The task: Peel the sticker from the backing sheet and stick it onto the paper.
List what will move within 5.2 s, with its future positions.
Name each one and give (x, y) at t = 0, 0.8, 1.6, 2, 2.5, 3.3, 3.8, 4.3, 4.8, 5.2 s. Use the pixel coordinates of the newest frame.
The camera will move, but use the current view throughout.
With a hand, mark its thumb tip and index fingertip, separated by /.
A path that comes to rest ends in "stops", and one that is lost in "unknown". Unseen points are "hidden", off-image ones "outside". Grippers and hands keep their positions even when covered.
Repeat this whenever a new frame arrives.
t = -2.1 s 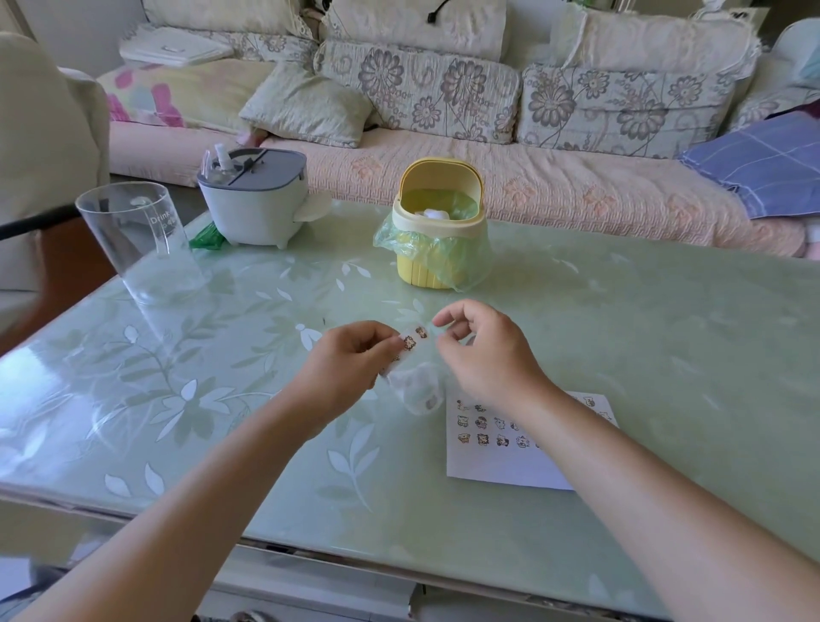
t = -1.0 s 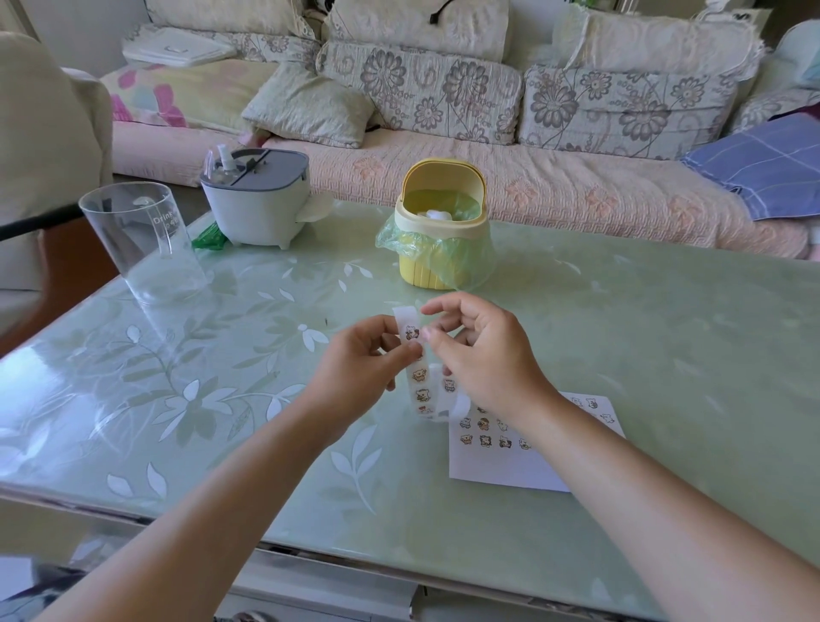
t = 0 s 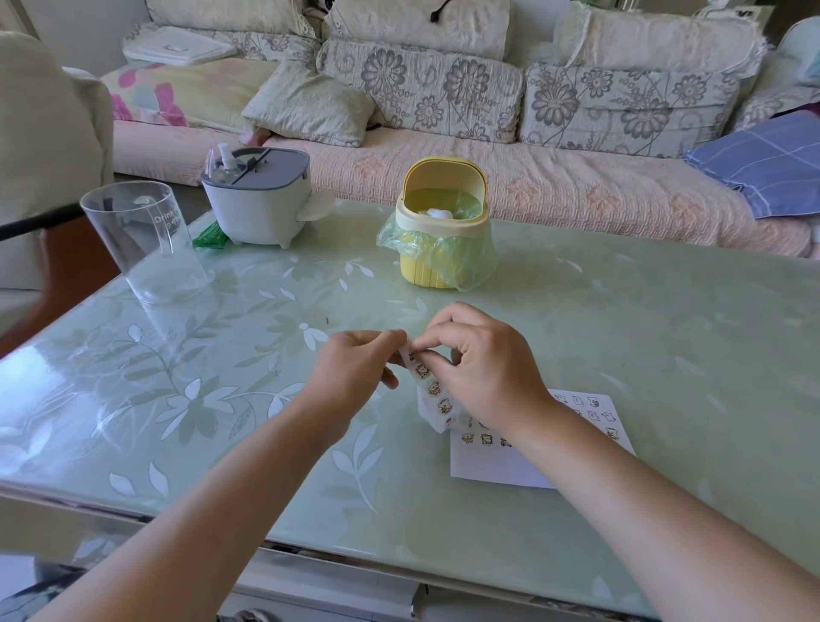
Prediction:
translucent sticker backing strip: (432, 387) (470, 401) (470, 401) (470, 401) (470, 401) (470, 401) (470, 401) (470, 401) (440, 395) (418, 379)
small cartoon sticker: (413, 354) (498, 368) (633, 454) (627, 455) (624, 454) (637, 457) hidden hidden hidden hidden
left hand: (398, 334)/(415, 355) (461, 337)/(477, 331) (597, 459)/(602, 442) (594, 462)/(599, 442) (594, 459)/(619, 453) (602, 466)/(631, 445) (605, 467)/(617, 462) (523, 397)/(533, 386) (415, 363)/(390, 391) (418, 369)/(413, 365)
right hand: (417, 352)/(413, 346) (499, 362)/(499, 362) (633, 446)/(632, 451) (630, 450)/(626, 454) (619, 445)/(635, 439) (676, 493)/(645, 486) (666, 483)/(633, 472) (571, 405)/(551, 397) (454, 382)/(452, 391) (430, 375)/(426, 377)

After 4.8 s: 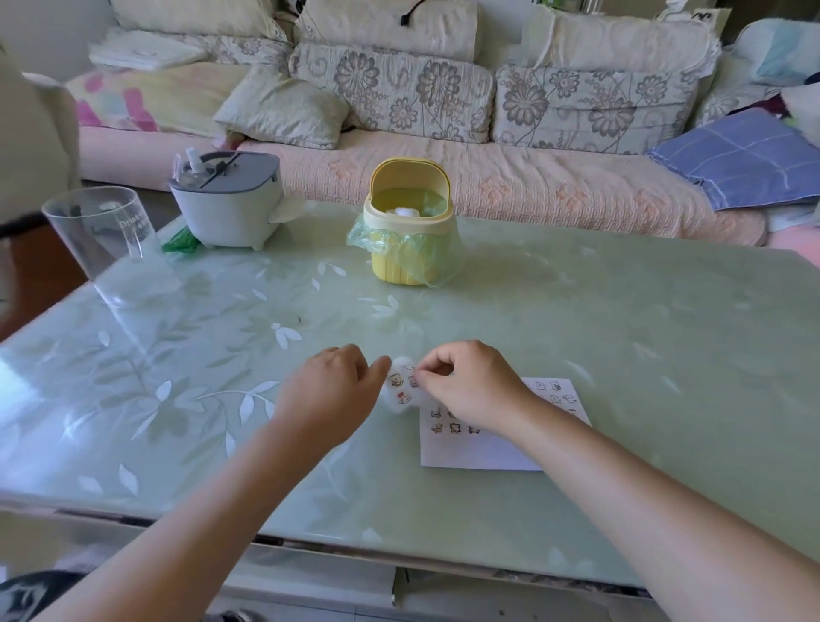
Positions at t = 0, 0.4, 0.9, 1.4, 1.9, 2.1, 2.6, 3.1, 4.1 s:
translucent sticker backing strip: (401, 383) (381, 370) (383, 361) (384, 377) (384, 378) (385, 379) (382, 377) (384, 378) (389, 381)
small cartoon sticker: hidden hidden (387, 340) (379, 348) (376, 352) (376, 350) (387, 345) (442, 406) (437, 443)
left hand: (380, 355)/(357, 383) (383, 361)/(379, 357) (382, 347)/(386, 333) (364, 336)/(374, 358) (362, 339)/(373, 359) (361, 337)/(373, 356) (356, 331)/(367, 352) (418, 412)/(425, 396) (418, 458)/(430, 446)
right hand: (419, 372)/(417, 381) (395, 367)/(391, 368) (392, 333)/(393, 335) (379, 344)/(376, 333) (381, 347)/(377, 339) (381, 346)/(377, 338) (392, 339)/(392, 342) (442, 402)/(444, 405) (435, 437)/(437, 442)

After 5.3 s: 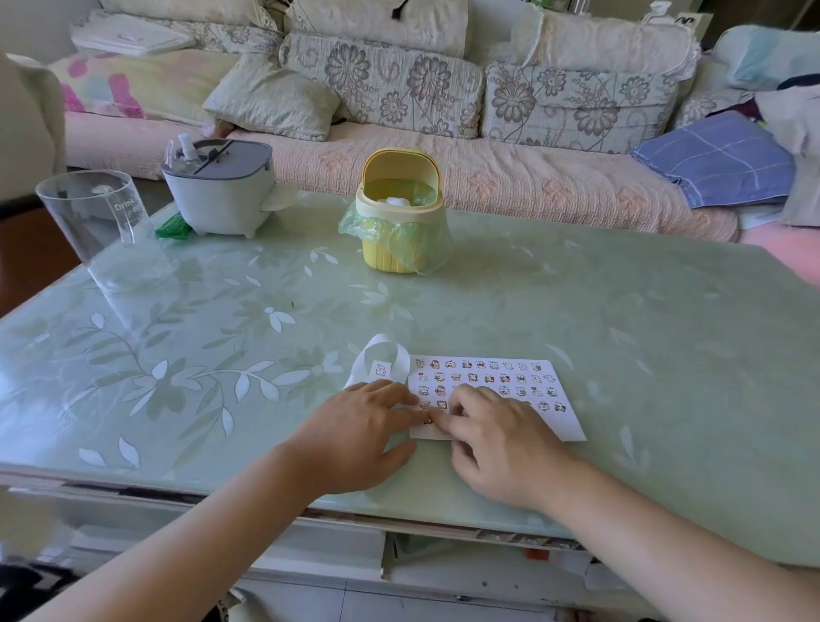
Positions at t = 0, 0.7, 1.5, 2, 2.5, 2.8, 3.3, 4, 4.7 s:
translucent sticker backing strip: (381, 362) (381, 362) (361, 373) (354, 341) (354, 341) (356, 345) (356, 343) (353, 352) (386, 355)
small cartoon sticker: hidden hidden hidden (356, 328) (361, 334) (365, 329) (364, 335) (372, 336) (450, 389)
left hand: (414, 440)/(425, 417) (413, 428)/(420, 421) (349, 354)/(319, 382) (345, 332)/(339, 335) (352, 322)/(360, 335) (358, 314)/(367, 327) (350, 323)/(361, 343) (345, 333)/(343, 359) (420, 398)/(433, 393)
right hand: (459, 441)/(443, 433) (452, 421)/(430, 411) (357, 369)/(371, 372) (368, 339)/(367, 341) (371, 329)/(374, 317) (367, 331)/(369, 319) (369, 334)/(364, 325) (378, 336)/(383, 336) (449, 391)/(450, 390)

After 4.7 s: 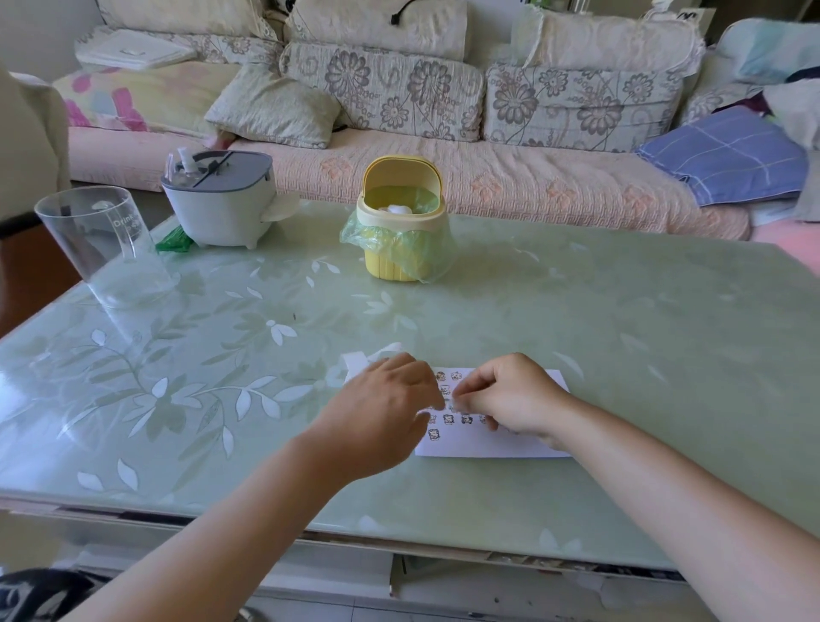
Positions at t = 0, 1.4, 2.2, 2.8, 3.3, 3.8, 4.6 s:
translucent sticker backing strip: (369, 360) (369, 360) (369, 360) (369, 360) (369, 360) (356, 387) (353, 370)
small cartoon sticker: (456, 404) (452, 431) stops
left hand: (425, 414)/(439, 409) (430, 435)/(440, 429) (439, 466)/(445, 432) (433, 454)/(441, 443) (395, 388)/(402, 384) (355, 375)/(338, 390) (352, 343)/(367, 363)
right hand: (456, 405)/(456, 404) (449, 425)/(467, 412) (479, 481)/(450, 427) (478, 467)/(461, 441) (441, 398)/(427, 393) (376, 391)/(367, 386) (373, 359)/(376, 344)

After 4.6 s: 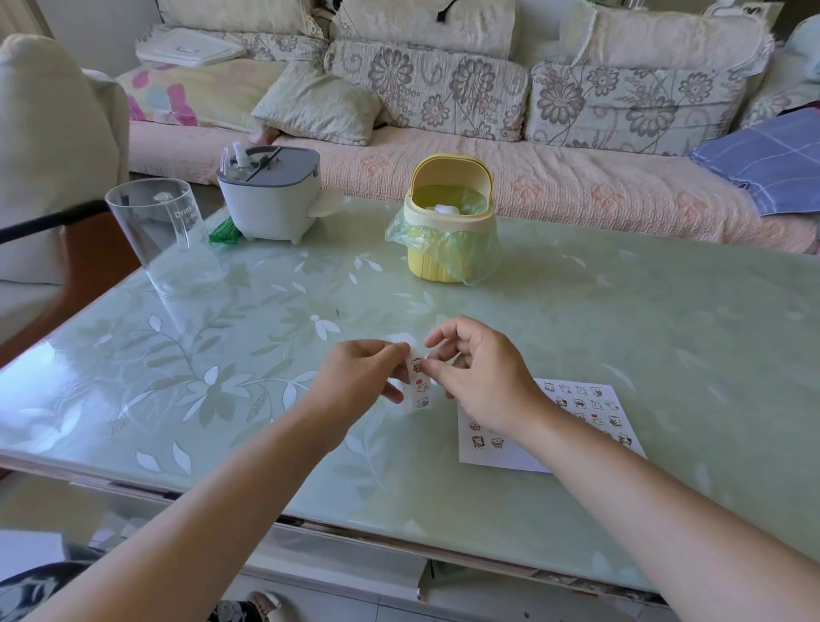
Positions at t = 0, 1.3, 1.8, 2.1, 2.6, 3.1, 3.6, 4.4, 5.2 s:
translucent sticker backing strip: (415, 373) (415, 395) stops
small cartoon sticker: (419, 364) (422, 365) (497, 408) (527, 438) (518, 445) stops
left hand: (402, 344)/(416, 365) (398, 354)/(376, 383) (481, 407)/(485, 400) (500, 451)/(511, 443) (494, 453)/(508, 448) (503, 464)/(521, 452) (507, 471)/(521, 440) (517, 464)/(512, 449) (546, 446)/(519, 392)
right hand: (422, 361)/(427, 346) (426, 362)/(431, 366) (504, 408)/(503, 406) (529, 431)/(527, 435) (519, 437)/(515, 442) (525, 437)/(512, 439) (524, 430)/(522, 418) (549, 464)/(533, 457) (574, 431)/(604, 386)

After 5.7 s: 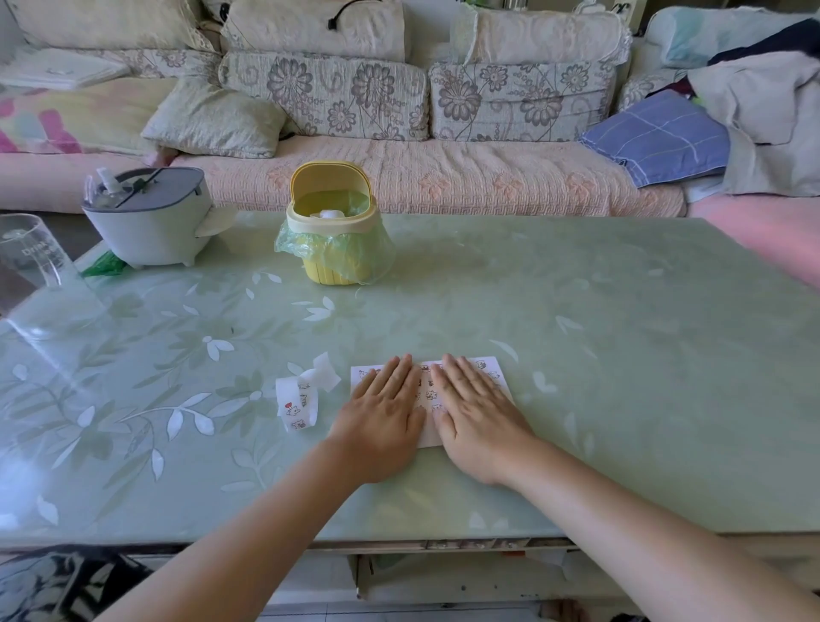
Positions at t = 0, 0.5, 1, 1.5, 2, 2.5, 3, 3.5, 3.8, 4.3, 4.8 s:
translucent sticker backing strip: (305, 392) (305, 392) (305, 392) (287, 388) (295, 367) (297, 369) (300, 374) (304, 381) stops
small cartoon sticker: hidden hidden hidden hidden (289, 351) (292, 346) (293, 352) (311, 350) (361, 369) (422, 420) (424, 424)
left hand: (421, 399)/(417, 357) (400, 399)/(385, 359) (262, 367)/(263, 365) (276, 383)/(271, 397) (273, 338)/(285, 357) (277, 337)/(292, 353) (283, 345)/(293, 360) (278, 352)/(271, 374) (324, 350)/(312, 330) (400, 424)/(406, 400) (402, 428)/(408, 401)
right hand: (439, 402)/(439, 358) (440, 385)/(454, 348) (316, 399)/(316, 406) (282, 396)/(288, 398) (290, 347)/(293, 349) (286, 341)/(287, 336) (291, 353)/(296, 349) (313, 351)/(322, 349) (360, 368)/(365, 358) (423, 414)/(422, 415) (422, 418)/(419, 423)

